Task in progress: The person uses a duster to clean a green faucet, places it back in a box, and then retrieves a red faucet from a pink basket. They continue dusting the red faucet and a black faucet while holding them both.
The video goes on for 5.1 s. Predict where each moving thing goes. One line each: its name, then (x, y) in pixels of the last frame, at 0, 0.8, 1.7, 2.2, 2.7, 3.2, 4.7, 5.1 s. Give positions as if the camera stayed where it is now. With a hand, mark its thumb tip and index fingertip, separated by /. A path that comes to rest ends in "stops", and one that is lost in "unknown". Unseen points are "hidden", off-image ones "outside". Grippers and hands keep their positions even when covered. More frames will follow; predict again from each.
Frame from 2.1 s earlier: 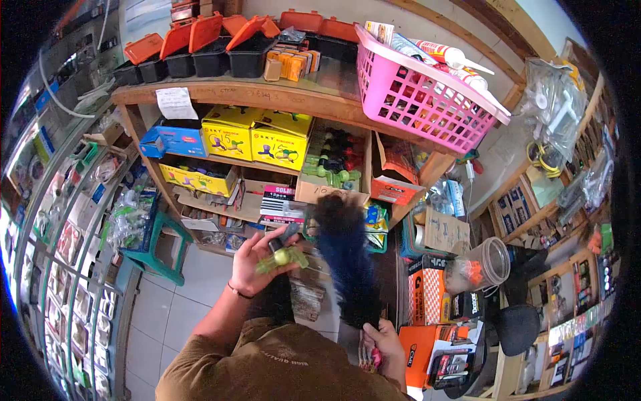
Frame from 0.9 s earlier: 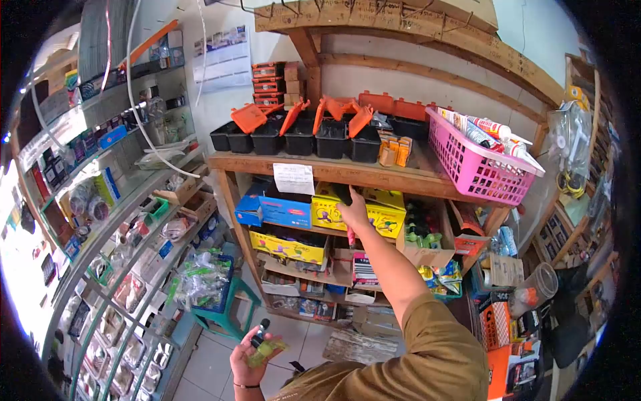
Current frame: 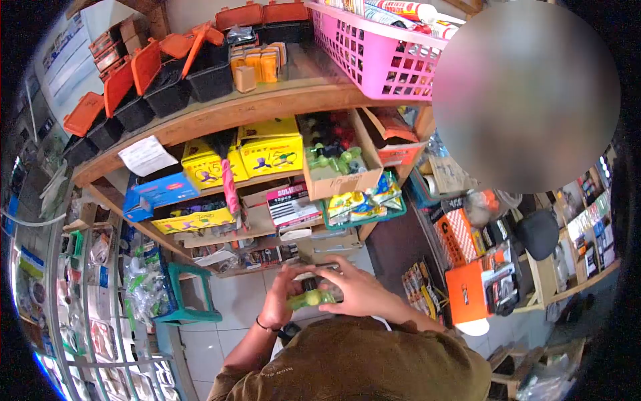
green plastic faucet: (312, 296) (339, 167) (333, 174) (333, 174) hidden hidden hidden hidden
gray plastic faucet: (306, 275) hidden (322, 175) (358, 163) hidden hidden hidden hidden
red faucet with black handle: hidden hidden hidden hidden hidden hidden (414, 25) outside
second red faucet with black handle: hidden hidden hidden hidden hidden hidden (401, 55) (405, 18)
left hand: (284, 267)/(311, 264) (316, 208)/(310, 197) (326, 192)/(327, 189) (320, 195)/(311, 176) (294, 327)/(294, 328) (242, 344)/(242, 351) (375, 45)/(375, 43) (384, 10)/(381, 6)
right hand: (322, 308)/(317, 270) (350, 170)/(349, 144) (343, 161)/(341, 143) (360, 203)/(360, 201) (379, 317)/(376, 311) (407, 268)/(405, 270) (433, 30)/(426, 24) (433, 7)/outside

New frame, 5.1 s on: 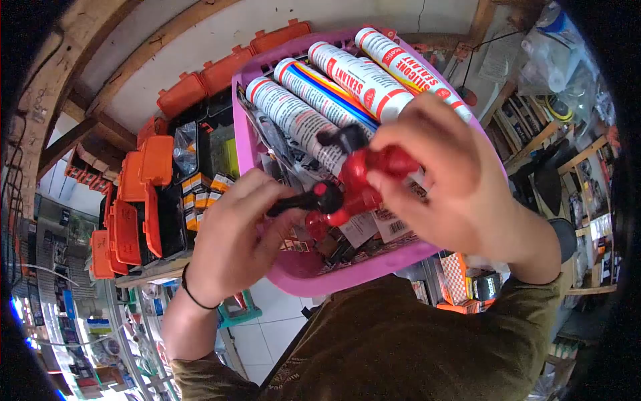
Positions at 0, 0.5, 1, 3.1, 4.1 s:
blue-black feather duster with pink handle: (225, 267) (225, 267) (225, 267) (288, 370) (290, 371)
red faucet with black handle: (367, 166) (472, 294) (296, 368) (259, 359) (251, 371)
left hand: (295, 219)/(293, 200) (295, 218)/(290, 195) (282, 378)/(276, 347) (236, 375)/(237, 356) (230, 384)/(233, 369)
right hand: (394, 175)/(389, 144) (513, 284)/(530, 254) (309, 373)/(309, 364) (331, 377)/(339, 375) (329, 379)/(340, 375)

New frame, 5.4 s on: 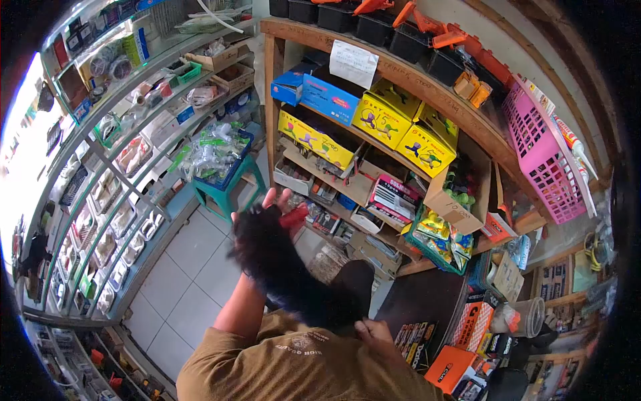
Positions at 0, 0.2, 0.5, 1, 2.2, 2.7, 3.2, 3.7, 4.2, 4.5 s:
blue-black feather duster with pink handle: (295, 284) (301, 287) (301, 294) (325, 270) (339, 260) (346, 259) (360, 263) (372, 271) (393, 280) (367, 274)
red faucet with black handle: (291, 218) (300, 218) (300, 219) hidden (291, 213) (293, 210) (308, 208) (343, 211) (356, 213) (344, 218)
left hand: (232, 213)/(277, 188) (242, 208)/(289, 189) (251, 202)/(297, 187) (253, 196)/(295, 182) (252, 194)/(297, 180) (256, 194)/(290, 177) (273, 187)/(317, 176) (310, 181)/(356, 174) (323, 184)/(367, 185) (315, 190)/(356, 187)
right hand: (356, 321)/(363, 332) (360, 324)/(367, 335) (361, 324)/(368, 339) (362, 324)/(369, 339) (361, 320)/(366, 332) (361, 321)/(370, 339) (368, 326)/(373, 344) (361, 338)/(366, 353) (377, 339)/(373, 355) (369, 335)/(369, 355)

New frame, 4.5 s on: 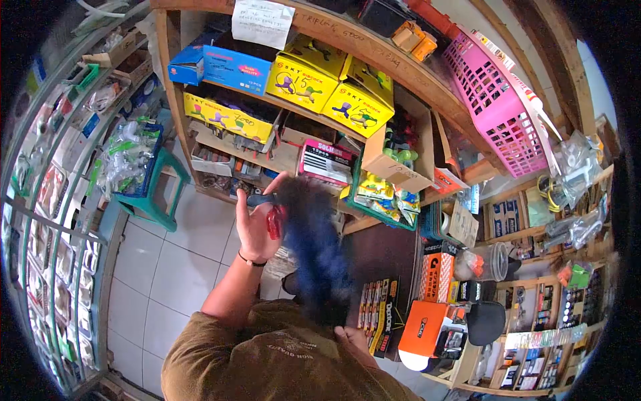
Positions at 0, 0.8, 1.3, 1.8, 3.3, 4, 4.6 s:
blue-black feather duster with pink handle: (317, 259) (274, 272) (287, 258) (286, 265) (297, 260) (319, 256) (314, 253)
red faucet with black handle: (275, 215) (272, 199) (286, 194) (283, 205) hidden (264, 226) (270, 220)
left hand: (233, 189)/(282, 173) (212, 184)/(269, 161) (208, 189)/(264, 164) (213, 194)/(268, 171) (204, 200)/(259, 178) (211, 206)/(265, 185) (218, 198)/(275, 182)
right hand: (338, 324)/(345, 340) (331, 316)/(346, 329) (332, 316)/(345, 327) (331, 320)/(344, 330) (336, 325)/(346, 335) (335, 327)/(339, 337) (332, 326)/(339, 339)

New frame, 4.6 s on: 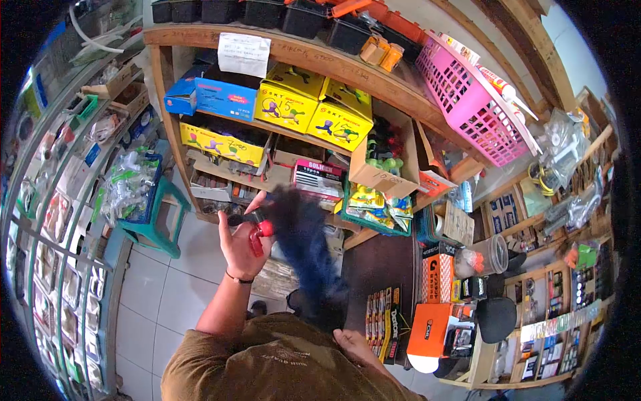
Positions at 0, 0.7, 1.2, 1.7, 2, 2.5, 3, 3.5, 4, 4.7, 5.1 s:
blue-black feather duster with pink handle: (309, 263) (331, 261) (323, 246) (300, 248) (327, 239) (294, 256) (275, 276) (274, 292) (304, 263) (341, 285) (284, 324)
red faucet with black handle: (262, 230) (282, 223) (273, 218) (275, 212) (276, 208) (269, 211) (262, 214) (250, 226) (245, 253) (306, 299) (299, 293)
left hand: (216, 212)/(265, 195) (242, 198)/(288, 187) (225, 198)/(269, 184) (221, 189)/(268, 172) (222, 187)/(274, 170) (201, 199)/(251, 179) (202, 202)/(253, 183) (197, 211)/(248, 191) (198, 227)/(244, 203) (240, 288)/(306, 251) (217, 283)/(288, 247)
right hand: (333, 331)/(342, 344) (346, 328)/(349, 341) (338, 320)/(345, 333) (334, 313)/(342, 327) (338, 311)/(343, 326) (331, 314)/(336, 324) (325, 329)/(337, 341) (322, 339)/(335, 353) (347, 321)/(348, 333) (360, 347)/(359, 357) (345, 362)/(346, 370)

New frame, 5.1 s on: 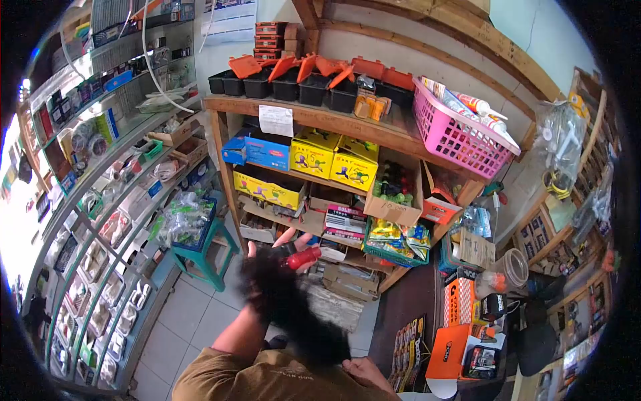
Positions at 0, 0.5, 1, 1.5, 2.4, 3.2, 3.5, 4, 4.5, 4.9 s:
blue-black feather duster with pink handle: (297, 316) (279, 294) (269, 281) (267, 261) (251, 274) (253, 244) (267, 246) (272, 257) (280, 261) (270, 284)
red faucet with black handle: (298, 260) (264, 249) (235, 239) (210, 229) (234, 213) (214, 220) (222, 222) (224, 226) (231, 230) hidden
left hand: (246, 240)/(294, 229) (202, 228)/(242, 215) (186, 226)/(223, 214) (184, 215)/(217, 205) (198, 205)/(231, 197) (185, 206)/(222, 197) (195, 209)/(226, 200) (197, 210)/(230, 201) (202, 216)/(235, 207) (208, 213)/(240, 204)
right hand: (346, 357)/(349, 370) (319, 342)/(325, 355) (297, 332)/(302, 347) (276, 318)/(286, 334) (282, 315)/(279, 326) (261, 293)/(268, 314) (267, 294)/(285, 301) (278, 305)/(290, 328) (283, 313)/(293, 334) (289, 329)/(299, 346)

